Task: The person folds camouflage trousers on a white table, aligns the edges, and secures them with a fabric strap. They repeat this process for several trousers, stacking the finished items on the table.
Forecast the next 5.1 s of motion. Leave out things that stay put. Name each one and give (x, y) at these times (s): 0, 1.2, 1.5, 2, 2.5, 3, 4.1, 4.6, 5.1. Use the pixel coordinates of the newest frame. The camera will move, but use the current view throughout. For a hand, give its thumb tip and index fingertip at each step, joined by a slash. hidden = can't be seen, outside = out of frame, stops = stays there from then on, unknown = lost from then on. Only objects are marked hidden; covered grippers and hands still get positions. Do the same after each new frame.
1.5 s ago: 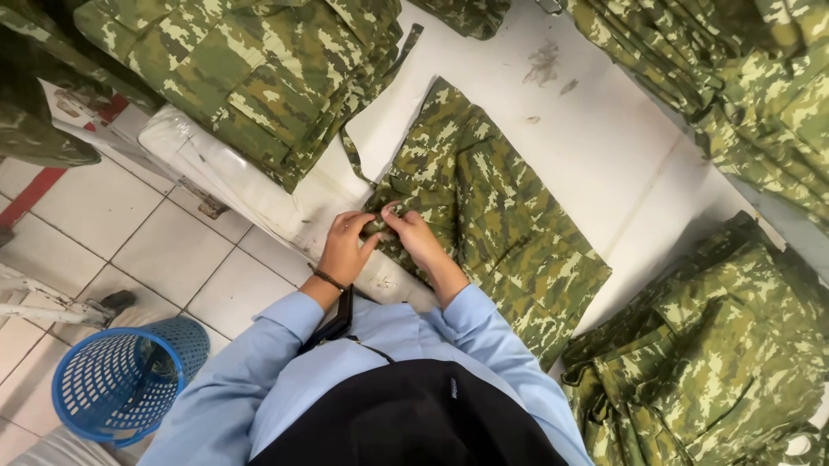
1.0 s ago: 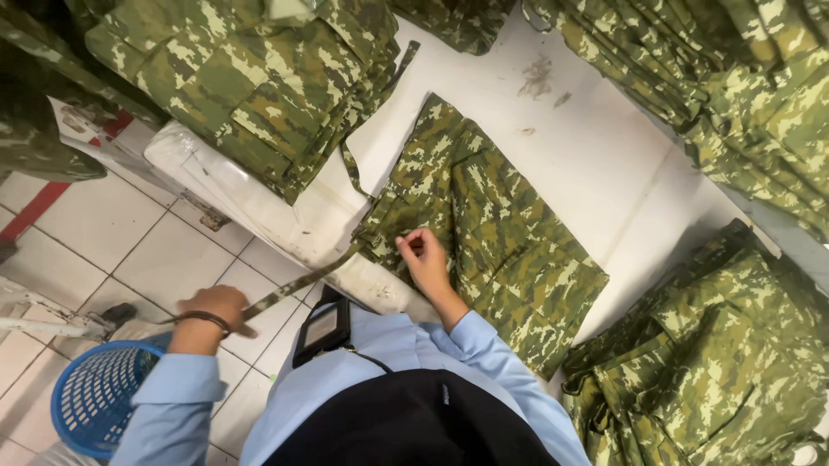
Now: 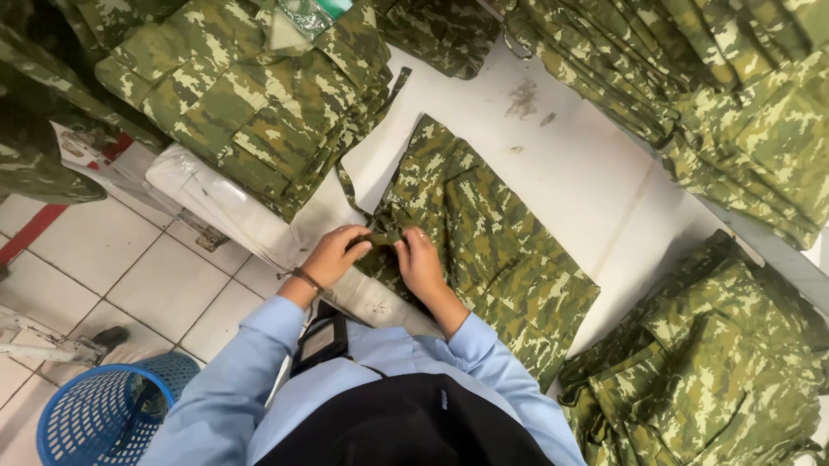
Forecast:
left hand: (370, 240)/(371, 231) (393, 228)/(400, 231) (408, 246)/(410, 245) (419, 253)/(418, 247) (430, 263)/(428, 258) (416, 263)/(419, 258) (399, 217)/(397, 219) (407, 183)/(401, 191) (411, 163)/(422, 137)
right hand: (397, 242)/(400, 239) (411, 272)/(409, 224) (426, 246)/(406, 236) (446, 252)/(430, 244) (459, 267)/(445, 255) (437, 258)/(426, 250) (406, 256)/(409, 247) (370, 293)/(359, 279) (380, 280)/(381, 255)

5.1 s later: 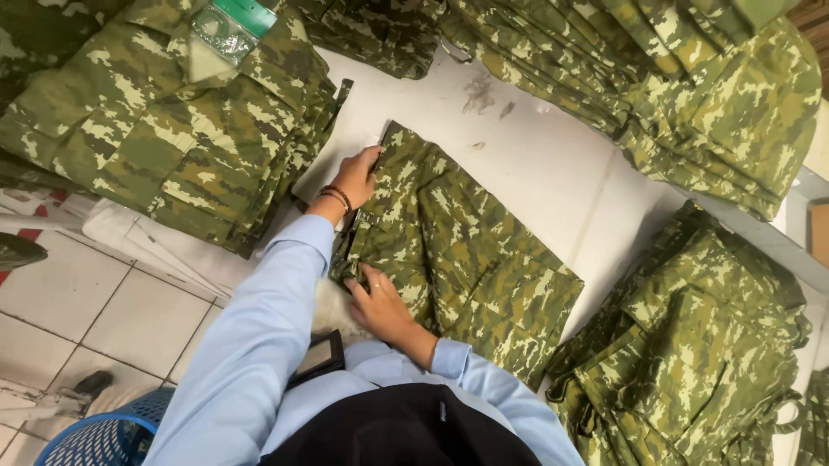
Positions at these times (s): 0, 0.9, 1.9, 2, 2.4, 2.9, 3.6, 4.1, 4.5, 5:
green camouflage trousers: (456, 254) (472, 247) (470, 248) (470, 247) (467, 248) (460, 254) (459, 249) (461, 247) (462, 246) (452, 251)
left hand: (367, 177)/(375, 149) (273, 313)/(263, 305) (369, 243)/(369, 239) (366, 242)/(365, 238) (369, 235)/(367, 239) (287, 319)/(310, 325) (366, 207)/(351, 227) (390, 133)/(389, 131) (390, 251)/(384, 222) (379, 232)/(367, 233)
right hand: (352, 303)/(348, 279) (407, 227)/(416, 224) (392, 243)/(390, 247) (390, 245)/(389, 248) (391, 251)/(385, 247) (385, 240)/(401, 219) (390, 243)/(386, 247) (377, 272)/(382, 248) (459, 248)/(499, 251) (438, 284)/(433, 268)

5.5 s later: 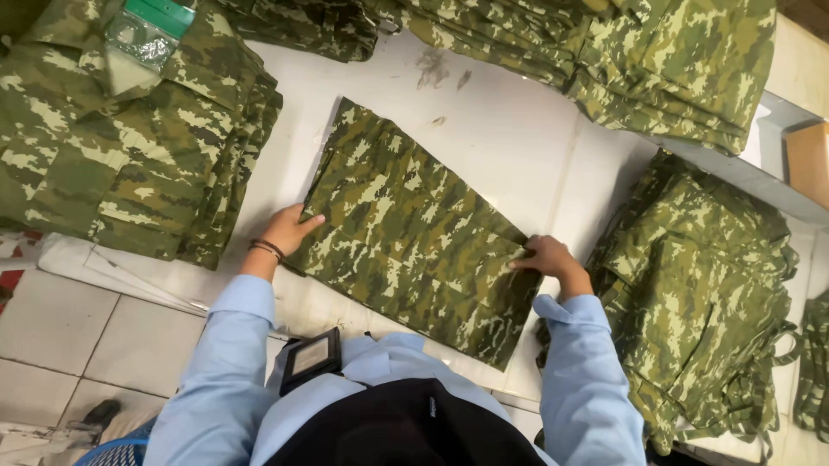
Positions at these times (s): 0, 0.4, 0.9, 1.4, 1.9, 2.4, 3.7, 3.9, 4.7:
green camouflage trousers: (409, 238) (408, 239) (418, 238) (428, 248) (402, 212) (408, 232) (518, 263) (672, 190) (685, 68)
left hand: (328, 218)/(314, 217) (317, 215)/(311, 211) (343, 228)/(335, 200) (326, 234)/(307, 212) (356, 234)/(331, 227) (383, 261)/(357, 194) (507, 231)/(475, 208) (666, 161)/(619, 105) (641, 165)/(646, 119)
right hand: (506, 268)/(524, 261) (521, 268)/(530, 269) (481, 296)/(492, 274) (532, 293)/(531, 295) (348, 276)/(345, 252) (465, 287)/(447, 271) (572, 271)/(587, 260) (771, 237)/(778, 231) (647, 289)/(680, 271)

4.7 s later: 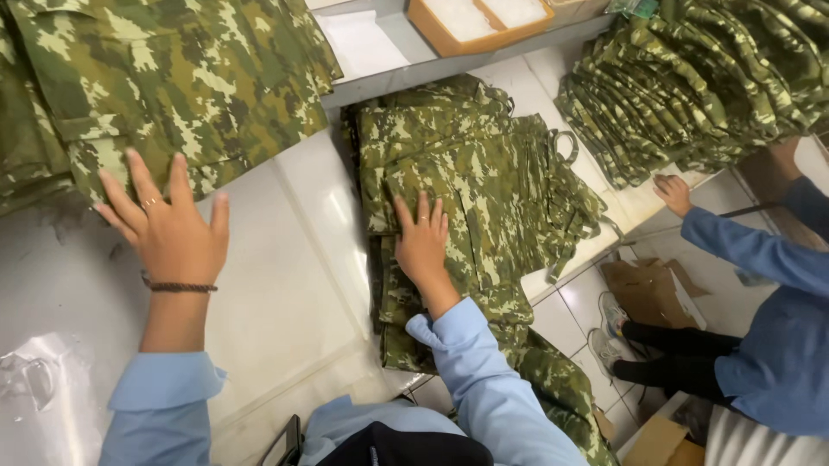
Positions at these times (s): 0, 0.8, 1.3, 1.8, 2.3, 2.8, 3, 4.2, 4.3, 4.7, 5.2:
green camouflage trousers: (453, 227) (260, 317) (29, 432) (107, 445) (106, 451) (87, 449) (94, 447) (109, 430) (108, 440) (117, 438) (147, 406)
left hand: (220, 196)/(178, 159) (225, 325)/(255, 317) outside outside outside outside outside/(103, 465) (168, 429)/(174, 422) (167, 435)/(174, 424) (139, 457)/(148, 443) (177, 434)/(184, 421)
right hand: (394, 237)/(401, 202) (238, 315)/(230, 333) (315, 289)/(310, 282) outside/(136, 434) (122, 445)/(123, 435) outside outside outside outside outside/(73, 438) (128, 452)/(123, 420)

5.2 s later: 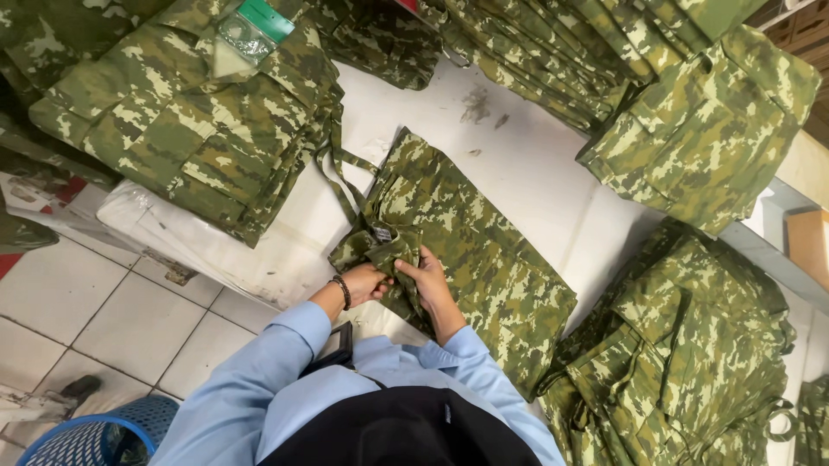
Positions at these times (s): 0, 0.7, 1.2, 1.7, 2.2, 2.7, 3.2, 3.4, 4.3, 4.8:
left hand: (389, 277)/(396, 274) (389, 274)/(391, 276) (385, 272)/(387, 278) (347, 245)/(356, 251) (352, 266)/(346, 246) (348, 274)/(358, 263) (350, 273)/(356, 268) (351, 278)/(353, 269) (343, 277)/(338, 277) (312, 303)/(299, 293)
right hand: (395, 261)/(405, 242) (413, 255)/(414, 244) (404, 260)/(406, 251) (387, 269)/(393, 255) (435, 259)/(434, 257) (345, 235)/(358, 218) (469, 109)/(466, 97) (534, 125)/(552, 124) (370, 280)/(372, 258) (384, 273)/(388, 263)

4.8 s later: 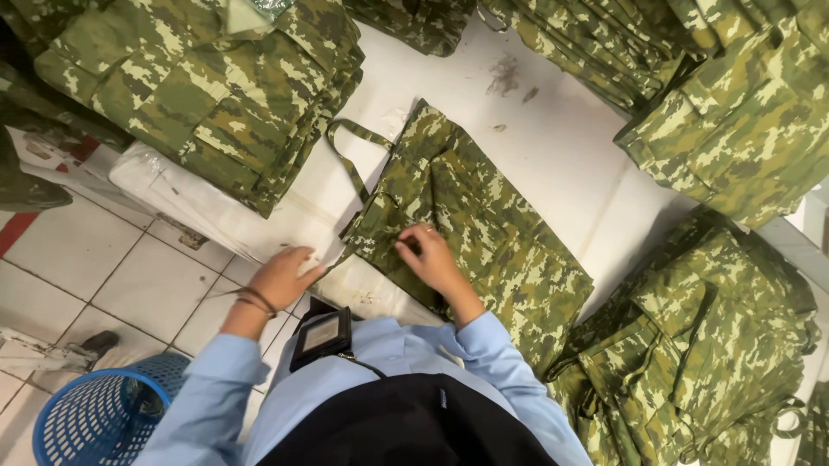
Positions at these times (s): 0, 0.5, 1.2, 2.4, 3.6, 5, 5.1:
green camouflage trousers: (477, 241) (480, 240) (476, 237) (493, 229) (491, 236) (475, 237) (478, 240)
left hand: (323, 275)/(310, 264) (353, 249)/(351, 263) (398, 172)/(399, 174) (306, 278)/(272, 289) (392, 222)/(408, 217) (416, 151)/(410, 156) (422, 133)/(417, 136)
right hand: (398, 249)/(402, 239) (385, 243)/(383, 223) (374, 252)/(373, 240) (430, 210)/(441, 206) (428, 214)/(420, 212) (372, 254)/(366, 229) (366, 262)/(362, 236)

